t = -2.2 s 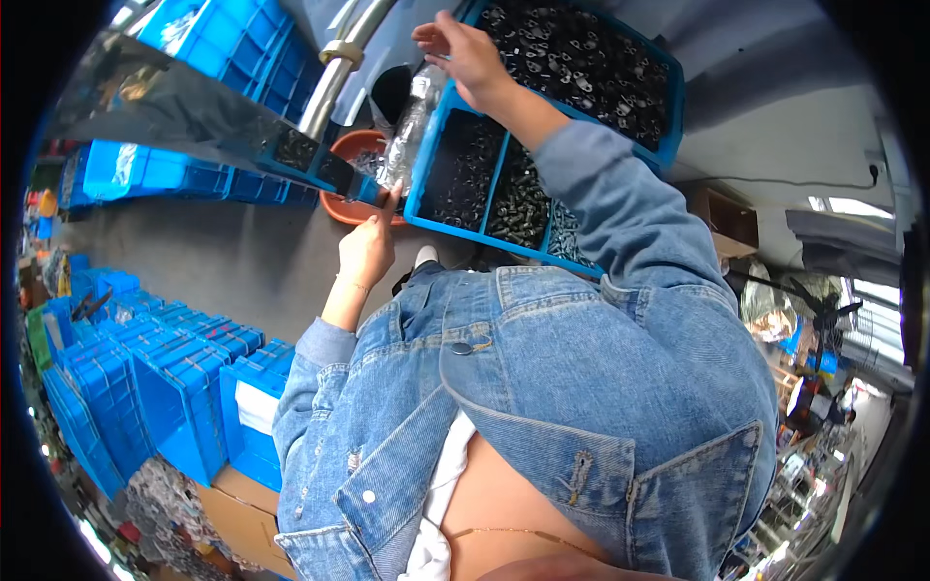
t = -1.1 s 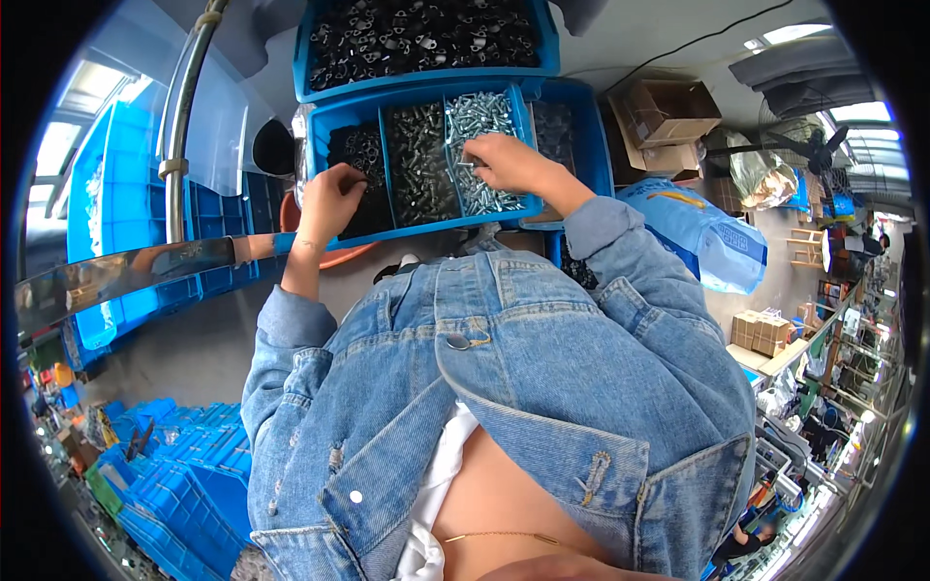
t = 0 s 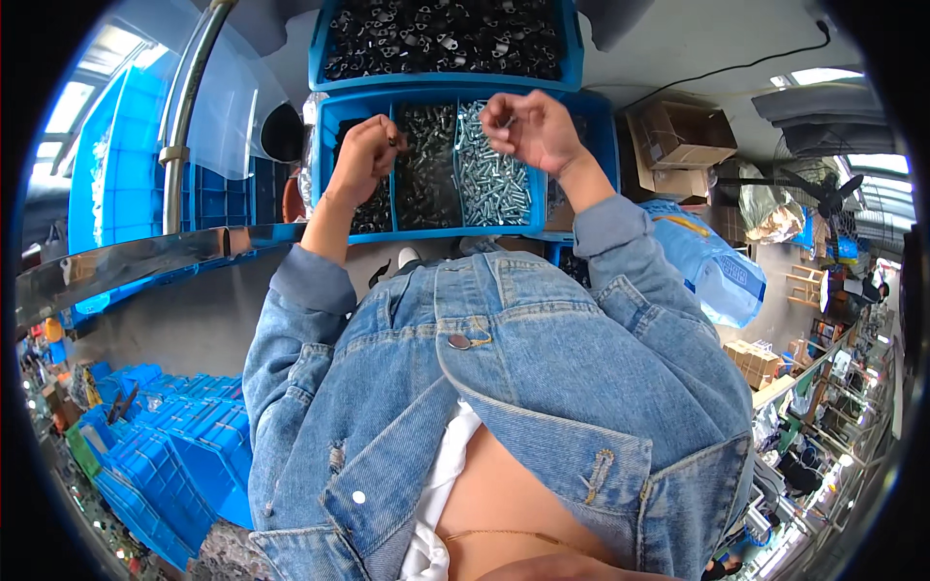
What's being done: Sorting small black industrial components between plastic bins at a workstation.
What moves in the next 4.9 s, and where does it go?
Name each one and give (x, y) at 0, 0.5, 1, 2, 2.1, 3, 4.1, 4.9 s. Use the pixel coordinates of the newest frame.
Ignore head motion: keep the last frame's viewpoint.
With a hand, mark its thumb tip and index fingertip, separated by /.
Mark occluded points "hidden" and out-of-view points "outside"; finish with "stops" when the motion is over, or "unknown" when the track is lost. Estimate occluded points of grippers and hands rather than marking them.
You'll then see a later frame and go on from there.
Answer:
handful of black clips and screws: (506, 122) (494, 131) (484, 139) hidden hidden hidden hidden hidden
left hand: (400, 153)/(399, 155) (424, 143)/(420, 132) (478, 147)/(483, 128) (326, 266)/(312, 227) (326, 265)/(313, 225) (365, 191)/(369, 184) (423, 197)/(413, 190) (480, 189)/(491, 174)
right hand: (506, 93)/(506, 109) (491, 23)/(487, 20) (490, 117)/(470, 121) (334, 82)/(318, 95) (394, 64)/(368, 72) (486, 178)/(478, 169) (488, 42)/(492, 42) (484, 149)/(470, 154)

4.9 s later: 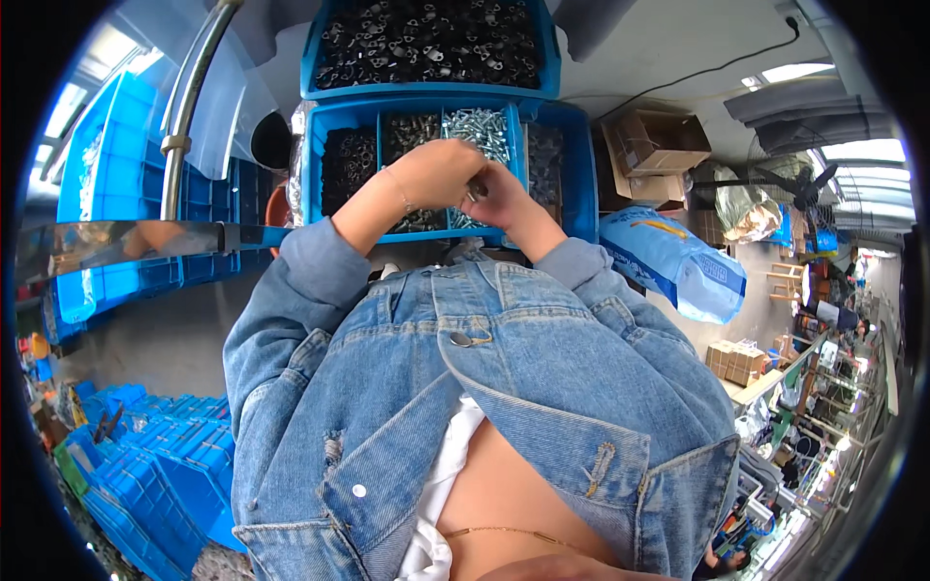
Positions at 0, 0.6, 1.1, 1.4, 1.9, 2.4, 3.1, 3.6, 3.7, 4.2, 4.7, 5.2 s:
handful of black clips and screws: (477, 189) (433, 151) hidden hidden hidden hidden hidden hidden hidden hidden hidden hidden
handful of black clips and screws: hidden hidden hidden hidden hidden hidden (518, 160) (495, 165) (492, 166) (472, 170) (476, 188) hidden
left hand: (467, 192)/(477, 177) (324, 273)/(323, 253) (316, 269)/(308, 228) (311, 271)/(306, 233) (358, 189)/(364, 182) (357, 201)/(354, 191) (386, 157)/(393, 167) (422, 161)/(416, 148) (418, 161)/(413, 149) (443, 177)/(448, 167) (434, 212)/(445, 198) (314, 261)/(312, 232)
right hand: (470, 155)/(456, 160) (431, 124)/(412, 135) (299, 48)/(276, 74) (453, 99)/(447, 102) (469, 189)/(459, 176) (460, 179)/(460, 171) (506, 142)/(506, 160) (444, 72)/(464, 71) (442, 68)/(458, 70) (473, 148)/(454, 151) (467, 179)/(458, 169) (256, 96)/(263, 115)

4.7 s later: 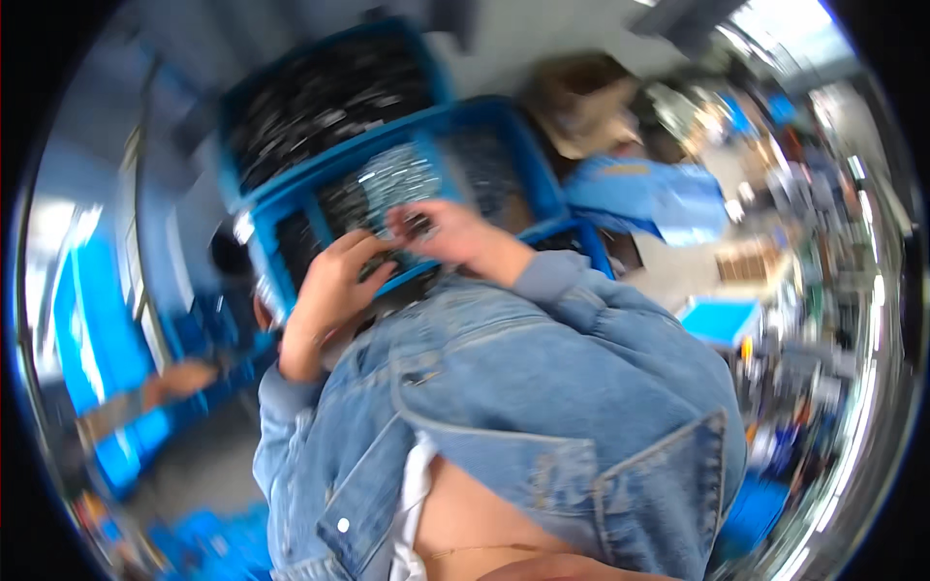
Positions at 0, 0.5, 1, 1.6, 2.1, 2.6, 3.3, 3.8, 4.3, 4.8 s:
handful of black clips and screws: hidden hidden hidden hidden hidden hidden hidden (373, 144) (398, 232) (293, 214)
left hand: (387, 267)/(391, 250) (309, 350)/(295, 326) (303, 346)/(288, 327) (321, 266)/(320, 262) (319, 255)/(329, 263) (365, 231)/(361, 227) (383, 298)/(373, 293) (348, 286)/(341, 281) (368, 249)/(374, 227) (318, 363)/(307, 339)
right hand: (407, 221)/(396, 215) (195, 227)/(210, 240) (332, 148)/(329, 155) (406, 204)/(395, 192) (406, 206)/(405, 205) (407, 203)/(409, 195) (333, 115)/(350, 103) (368, 128)/(356, 143) (403, 207)/(382, 215) (272, 195)/(266, 221)

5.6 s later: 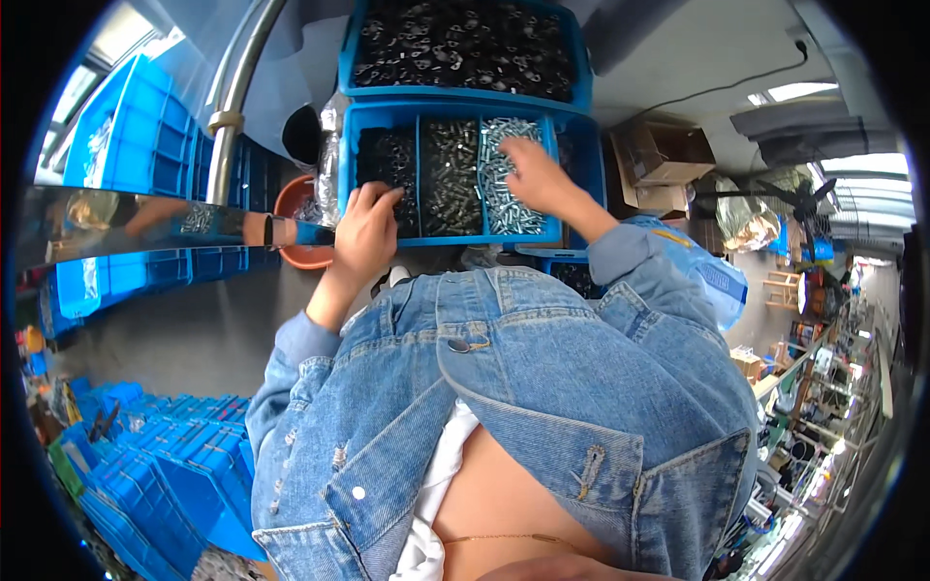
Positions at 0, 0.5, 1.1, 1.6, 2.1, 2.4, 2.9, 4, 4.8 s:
handful of black clips and screws: hidden hidden (496, 168) (501, 161) (503, 156) (504, 154) (507, 149) (493, 174) hidden
left hand: (389, 208)/(398, 193) (390, 200)/(394, 193) (387, 200)/(389, 182) (382, 173)/(394, 175) (445, 202)/(438, 194) (447, 209)/(436, 201) (482, 176)/(468, 164) (423, 198)/(427, 195) (335, 266)/(336, 226)
right hand: (506, 167)/(499, 148) (501, 188)/(495, 176) (489, 173)/(486, 163) (495, 167)/(490, 166) (501, 84)/(503, 91) (497, 58)/(490, 75) (519, 129)/(500, 131) (499, 155)/(485, 156) (356, 62)/(337, 74)

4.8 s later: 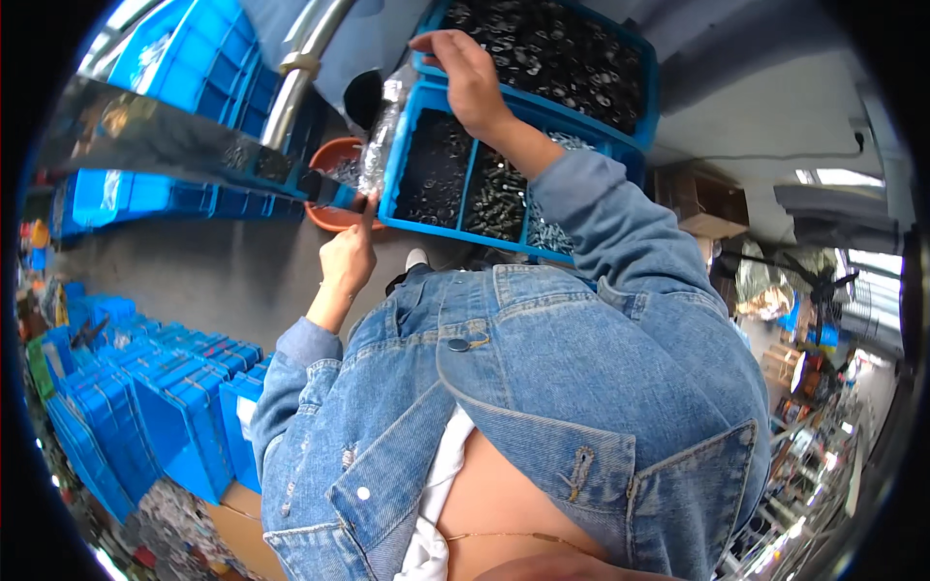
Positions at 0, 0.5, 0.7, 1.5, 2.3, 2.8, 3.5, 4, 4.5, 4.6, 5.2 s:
handful of black clips and screws: hidden hidden hidden hidden (581, 123) (555, 202) (441, 85) hidden hidden hidden hidden
left hand: (364, 234)/(375, 196) (448, 189)/(454, 185) (436, 175)/(437, 171) (431, 170)/(428, 176) (462, 168)/(459, 177) (557, 201)/(567, 195) (385, 241)/(394, 210) (366, 242)/(374, 207) unknown
right hand: (443, 40)/(420, 46) (540, 206)/(533, 194) (536, 204)/(531, 195) (502, 185)/(506, 186) (583, 110)/(571, 114) (556, 179)/(542, 175) (448, 66)/(426, 71) (502, 106)/(486, 93) (549, 215)/(543, 199) (551, 214)/(544, 201) (559, 162)/(553, 143)

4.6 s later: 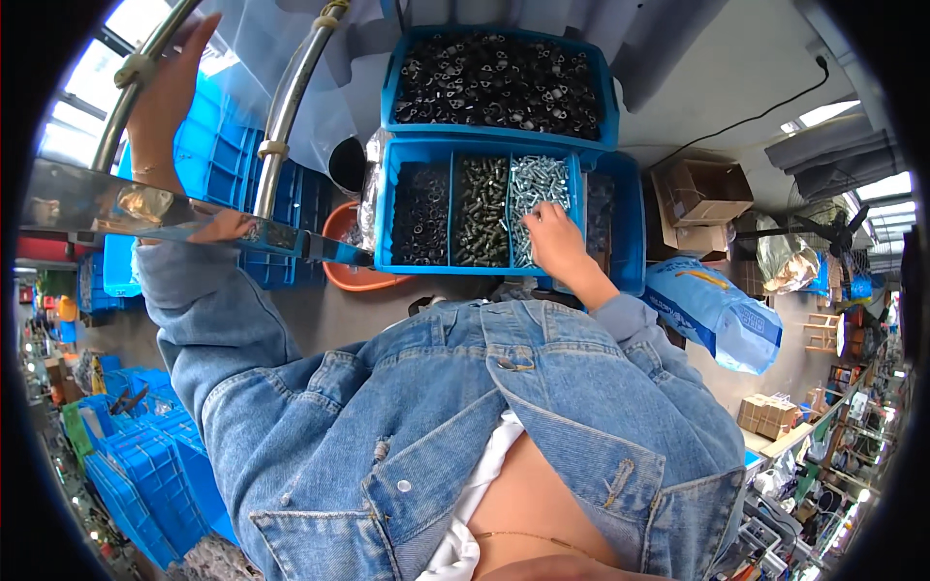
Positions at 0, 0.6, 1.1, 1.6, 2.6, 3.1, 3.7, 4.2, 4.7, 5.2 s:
handful of black clips and screws: hidden hidden hidden hidden (572, 137) (535, 222) hidden hidden hidden hidden
left hand: (200, 61)/(187, 48) (276, 195)/(293, 212) (427, 226)/(432, 225) (430, 226)/(434, 226) (472, 189)/(468, 183) (527, 214)/(534, 205) (380, 292)/(379, 260) (384, 280)/(383, 250) (417, 227)/(421, 226) (416, 215)/(415, 216)
right hand: (538, 235)/(529, 223) (533, 183)/(522, 167) (538, 213)/(531, 205) (546, 219)/(542, 210) (573, 131)/(566, 140) (537, 197)/(519, 197) (349, 121)/(345, 137) (498, 142)/(492, 141) (533, 231)/(524, 216) (537, 200)/(530, 197)

